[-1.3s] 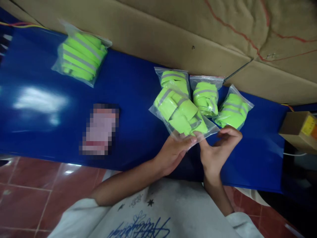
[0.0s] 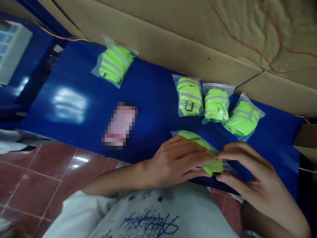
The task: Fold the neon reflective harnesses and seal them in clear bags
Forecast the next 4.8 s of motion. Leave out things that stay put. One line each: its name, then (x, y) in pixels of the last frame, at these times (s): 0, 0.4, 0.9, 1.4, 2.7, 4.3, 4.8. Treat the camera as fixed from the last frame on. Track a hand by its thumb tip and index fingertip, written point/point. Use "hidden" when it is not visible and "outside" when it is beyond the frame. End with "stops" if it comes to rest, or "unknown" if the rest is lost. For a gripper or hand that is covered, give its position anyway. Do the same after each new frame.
clear zip bag: (201, 152) (202, 155) (195, 148) (203, 155) (206, 133) (211, 137) (205, 140)
neon reflective harness with black buckle: (199, 149) (198, 153) (190, 140) (198, 152) (201, 132) (204, 136) (208, 140)
left hand: (214, 180)/(215, 158) (207, 181)/(215, 149) (208, 167)/(213, 158) (218, 157)/(218, 151) (203, 136)/(213, 131) (203, 151)/(218, 142) (202, 151)/(213, 142)
right hand: (218, 171)/(217, 156) (206, 156)/(206, 144) (207, 160)/(206, 153) (219, 161)/(221, 150) (216, 148)/(223, 131) unknown

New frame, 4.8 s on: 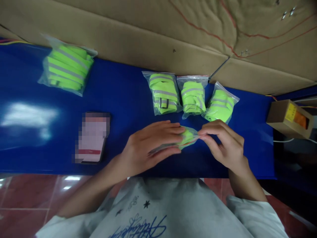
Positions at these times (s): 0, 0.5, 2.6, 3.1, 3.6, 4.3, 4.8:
clear zip bag: (181, 138) (176, 140) hidden (118, 84) stops
neon reflective harness with black buckle: (182, 138) (176, 140) (213, 139) (197, 138) (196, 141) (180, 148) (181, 146)
left hand: (178, 150)/(185, 141) (173, 142)/(182, 138) unknown
right hand: (200, 138)/(198, 135) (201, 143)/(198, 142) (254, 139)/(262, 133) (206, 143)/(211, 130) (219, 188)/(220, 192) (243, 153)/(249, 144) (225, 148)/(228, 137)

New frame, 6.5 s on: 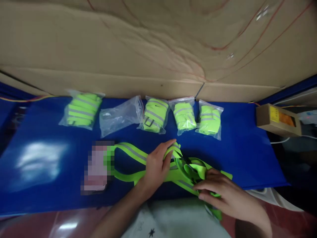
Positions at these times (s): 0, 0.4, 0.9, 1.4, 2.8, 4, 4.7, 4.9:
neon reflective harness with black buckle: (176, 169) (175, 175) (177, 180) (186, 185) (187, 204) (185, 210) (188, 197) (189, 194)
left hand: (171, 152)/(175, 141) (176, 160)/(178, 152) (174, 160)/(180, 151) (198, 189)/(207, 176) unknown
right hand: (200, 199)/(195, 196) (192, 176)/(192, 154) (194, 175)/(190, 166) (204, 180)/(200, 169) (252, 172)/(258, 113) unknown

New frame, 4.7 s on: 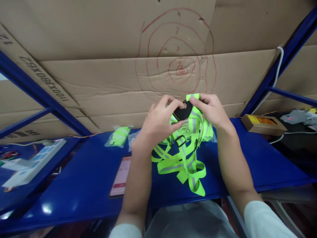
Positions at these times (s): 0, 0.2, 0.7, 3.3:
right hand: (188, 100)/(187, 106) (192, 96)/(191, 104) (195, 96)/(197, 107) unknown

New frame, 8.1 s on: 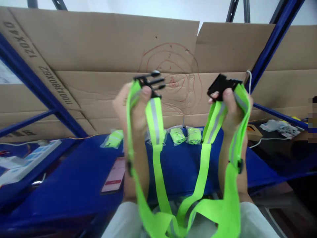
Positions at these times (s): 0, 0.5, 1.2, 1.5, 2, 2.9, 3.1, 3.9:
neon reflective harness with black buckle: (183, 195) (177, 145) (181, 143) (178, 143) (178, 143) (181, 148) (186, 151) (187, 146)
left hand: (145, 81)/(146, 79) (172, 107)/(168, 106) (153, 103)/(156, 94) (174, 110)/(172, 110) (171, 109)/(167, 103) (188, 112)/(190, 113) (191, 118)/(192, 115) (193, 124)/(196, 118)
right hand: (227, 88)/(225, 90) (187, 105)/(188, 110) (185, 104)/(185, 107) (178, 115)/(178, 110) (189, 116)/(179, 111) (188, 114)/(186, 105) (188, 119)/(183, 111) (185, 106)/(193, 107)

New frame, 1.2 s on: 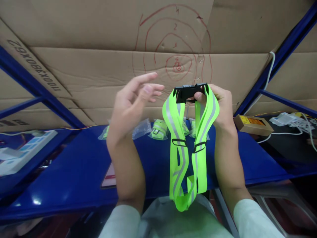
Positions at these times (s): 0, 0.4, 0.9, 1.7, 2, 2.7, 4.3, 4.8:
neon reflective harness with black buckle: (188, 142) (185, 142) (184, 142) (187, 146) (193, 149) (194, 144) (195, 143) (191, 150)
left hand: (154, 90)/(158, 78) (181, 101)/(178, 100) (177, 100)/(172, 91) (197, 104)/(199, 104) (200, 112)/(200, 108) (204, 119)/(206, 111) (199, 139)/(205, 138) (200, 155)/(205, 156)
right hand: (196, 92)/(194, 97) (187, 108)/(186, 100) (200, 109)/(185, 102) (197, 107)/(194, 95) (197, 113)/(191, 102) (195, 96)/(203, 98) unknown

